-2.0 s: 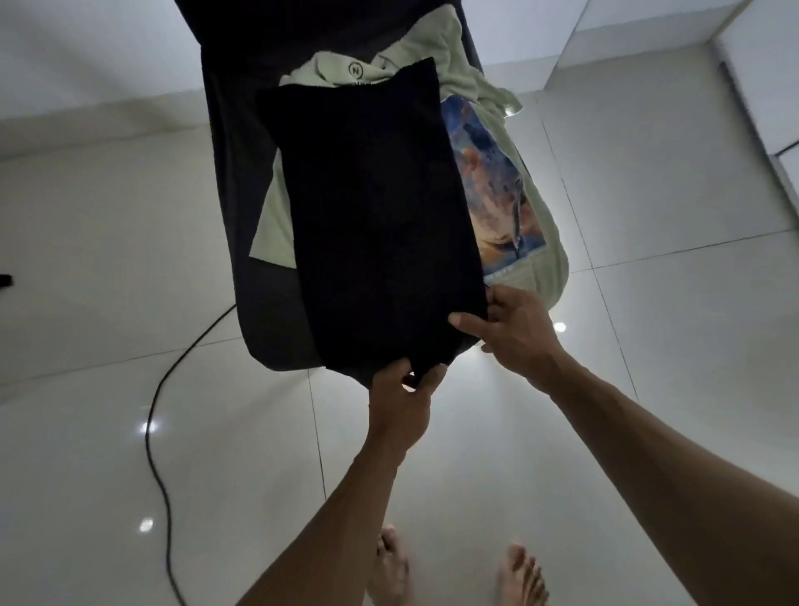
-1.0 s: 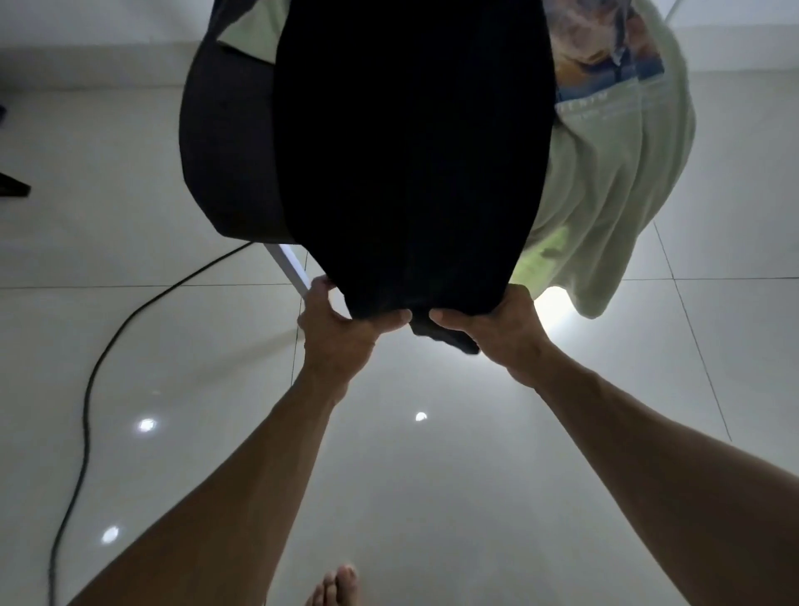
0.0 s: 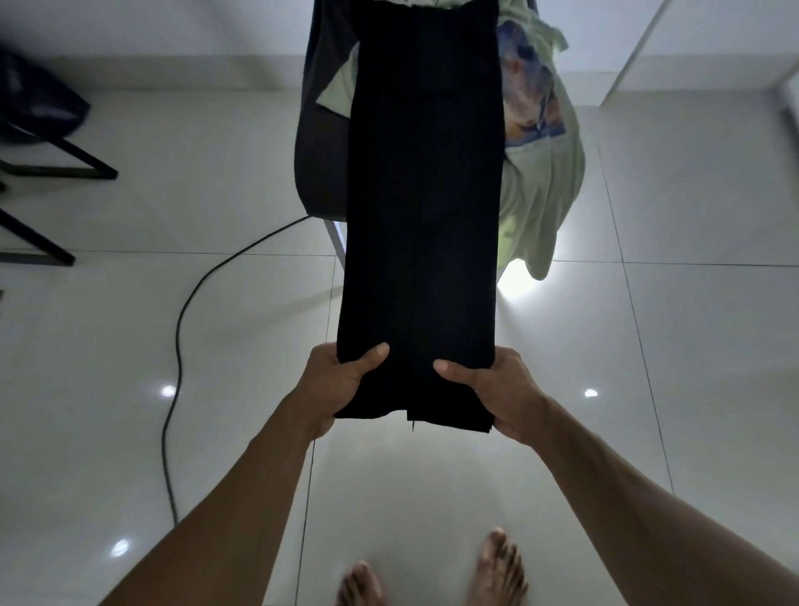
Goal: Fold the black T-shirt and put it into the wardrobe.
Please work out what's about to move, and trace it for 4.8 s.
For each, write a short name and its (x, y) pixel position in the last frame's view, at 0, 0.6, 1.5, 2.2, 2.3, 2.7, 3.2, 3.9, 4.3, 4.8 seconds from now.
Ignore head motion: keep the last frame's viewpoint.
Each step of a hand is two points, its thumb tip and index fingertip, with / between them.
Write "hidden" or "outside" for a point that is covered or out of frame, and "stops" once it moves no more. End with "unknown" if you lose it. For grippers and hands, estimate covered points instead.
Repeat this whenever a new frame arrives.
black T-shirt with white lettering: (422, 215) (408, 107) (426, 51) (426, 69) (426, 77) (427, 74) (425, 52) (422, 61) (416, 3) outside
left hand: (390, 349)/(387, 352) (313, 275)/(336, 265) outside outside/(367, 8) outside/(362, 15) outside/(359, 2) (371, 56)/(353, 63) (373, 131)/(331, 130) (494, 10)/(447, 48) outside
right hand: (435, 367)/(440, 354) (471, 289)/(467, 260) outside outside/(475, 5) outside/(476, 8) outside/(487, 1) (480, 43)/(492, 53) (485, 107)/(511, 121) (456, 77)/(446, 82) (506, 4)/(491, 28)

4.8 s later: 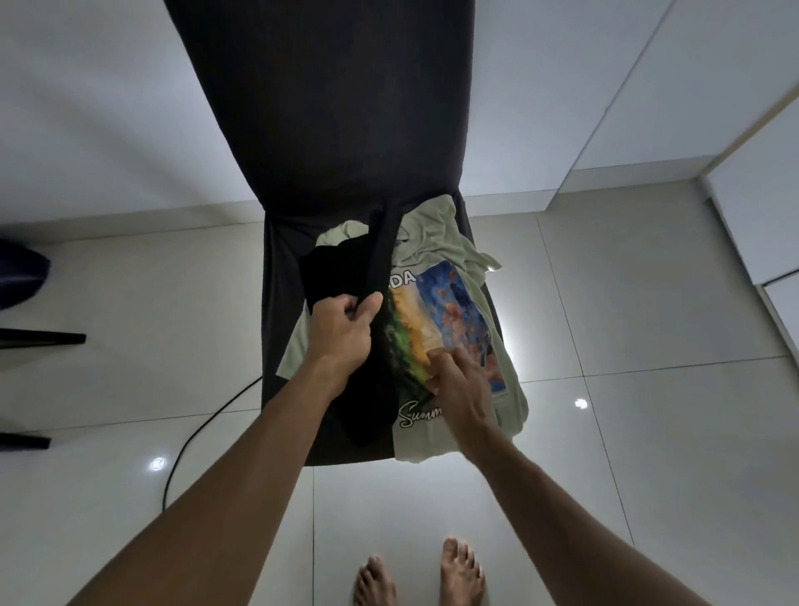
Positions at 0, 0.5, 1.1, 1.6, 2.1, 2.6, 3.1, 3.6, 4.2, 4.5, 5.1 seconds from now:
black T-shirt with white lettering: (356, 325) (305, 363) (328, 241) (377, 334) (378, 335) (378, 331) (374, 313) hidden hidden hidden hidden
left hand: (379, 293)/(375, 322) (262, 301)/(276, 333) (270, 208)/(285, 229) (320, 361)/(326, 381) (316, 326)/(312, 342) (325, 298)/(325, 311) (328, 255)/(330, 251) unknown
right hand: (431, 350)/(422, 362) (374, 340)/(383, 356) (396, 194)/(401, 202) (435, 358)/(445, 358) (427, 312)/(434, 316) (418, 277)/(423, 301) (419, 255)/(412, 241) unknown

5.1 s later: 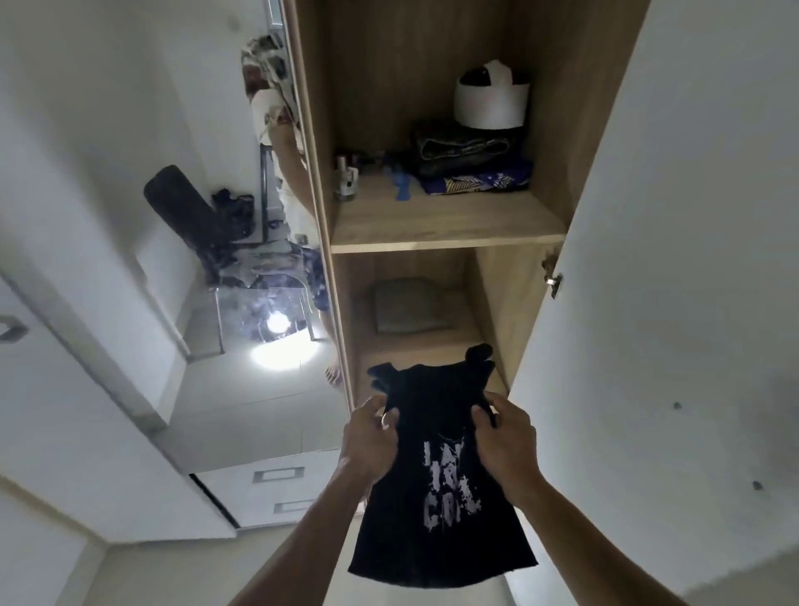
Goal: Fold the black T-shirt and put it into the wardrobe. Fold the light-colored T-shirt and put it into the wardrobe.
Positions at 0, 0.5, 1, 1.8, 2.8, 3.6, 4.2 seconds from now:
black T-shirt with white lettering: (438, 475) (435, 354) (422, 342) (423, 348) (427, 353) (478, 381) hidden
left hand: (392, 411)/(400, 402) (402, 336)/(409, 331) (396, 320)/(394, 316) (394, 359)/(386, 369) (398, 374)/(392, 374) (325, 467)/(305, 451) unknown
right hand: (476, 407)/(474, 395) (455, 326)/(451, 324) (439, 315)/(438, 313) (449, 354)/(457, 351) (452, 381)/(455, 362) (417, 413)/(405, 387) outside

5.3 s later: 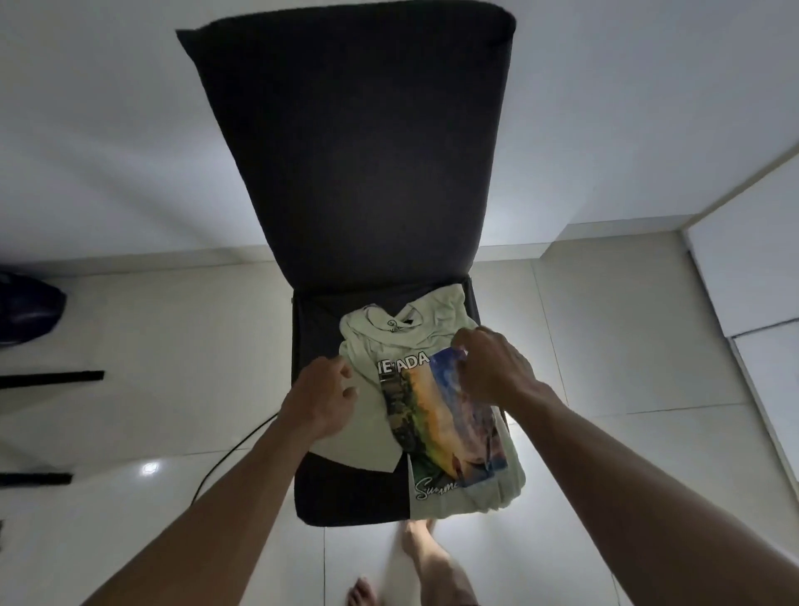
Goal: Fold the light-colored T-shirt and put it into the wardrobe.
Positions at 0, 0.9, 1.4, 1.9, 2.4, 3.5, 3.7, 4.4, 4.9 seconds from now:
light green printed T-shirt: (427, 406) (425, 406) outside hidden hidden hidden hidden hidden outside
left hand: (354, 387)/(350, 375) (368, 334)/(359, 351) outside unknown
right hand: (465, 359)/(452, 346) (428, 328)/(431, 323) outside/(420, 536) unknown

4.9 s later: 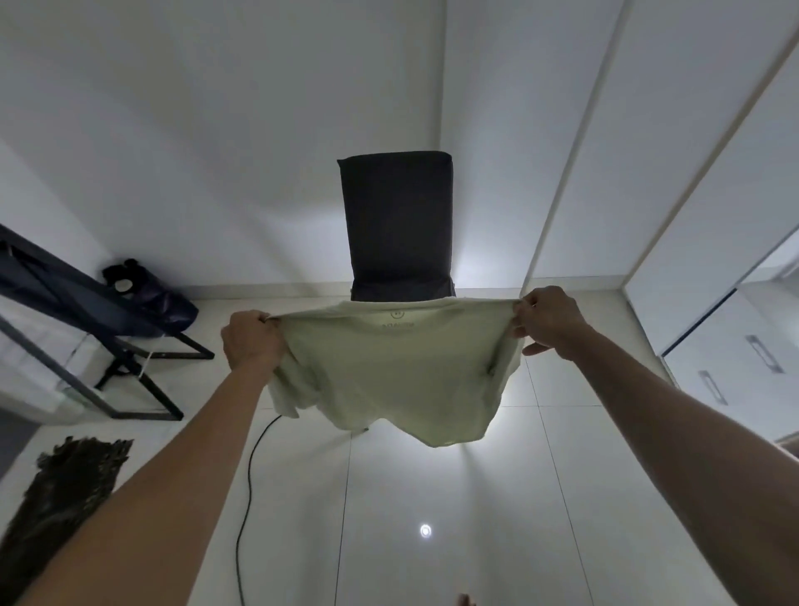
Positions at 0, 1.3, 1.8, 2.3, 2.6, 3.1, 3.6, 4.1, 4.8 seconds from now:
light green printed T-shirt: (399, 365) (408, 328) (411, 335) (407, 322) (404, 320) (406, 326) (396, 332) (394, 335) (386, 334)
left hand: (265, 331)/(279, 338) (345, 304)/(348, 309) (351, 302)/(346, 303) (391, 306)/(393, 302) (400, 317)/(408, 304) (387, 335)/(403, 330) (341, 353)/(360, 344) (340, 358)/(345, 353) (334, 358)/(333, 358)
right hand: (519, 305)/(516, 315) (461, 298)/(461, 297) (452, 295)/(452, 294) (431, 302)/(436, 295) (427, 319)/(441, 312) (408, 343)/(426, 343) (338, 380)/(357, 383) (339, 376)/(337, 379) (335, 372)/(337, 374)

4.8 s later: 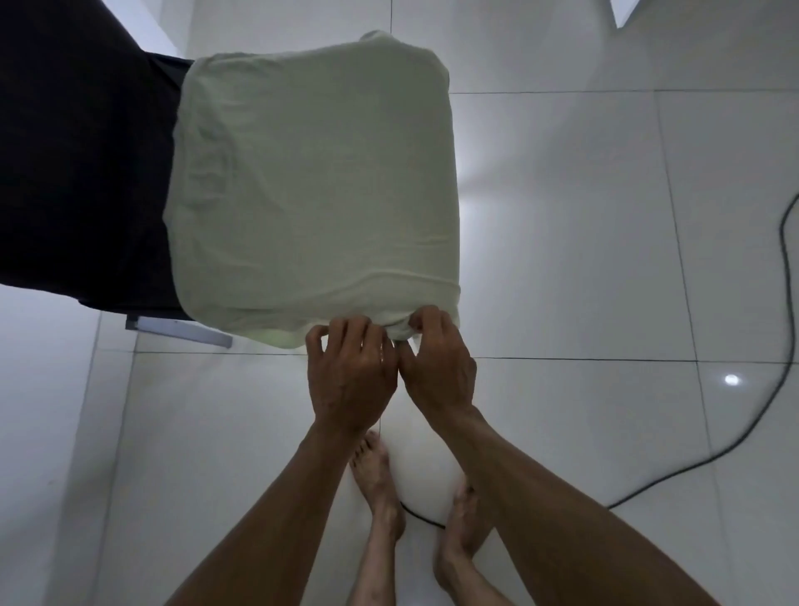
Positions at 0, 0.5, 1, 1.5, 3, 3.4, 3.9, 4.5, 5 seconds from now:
light green printed T-shirt: (318, 194) (318, 189) (326, 165) (329, 152) (314, 152) (296, 148) (319, 155) (321, 150) (311, 160)
left hand: (375, 336)/(373, 341) (364, 333)/(375, 319) (228, 306)/(237, 283) (205, 144)/(225, 149) (197, 234)/(177, 258) (237, 193)/(226, 173) (352, 148)/(333, 127) (265, 123)/(250, 122) (253, 156)/(232, 159)
right hand: (406, 336)/(415, 328) (445, 333)/(436, 326) (509, 290)/(493, 274) (503, 196)/(492, 185) (245, 116)/(269, 96) (390, 181)/(396, 159) (467, 139)/(478, 146) (349, 123)/(368, 115) (310, 104)/(330, 96)

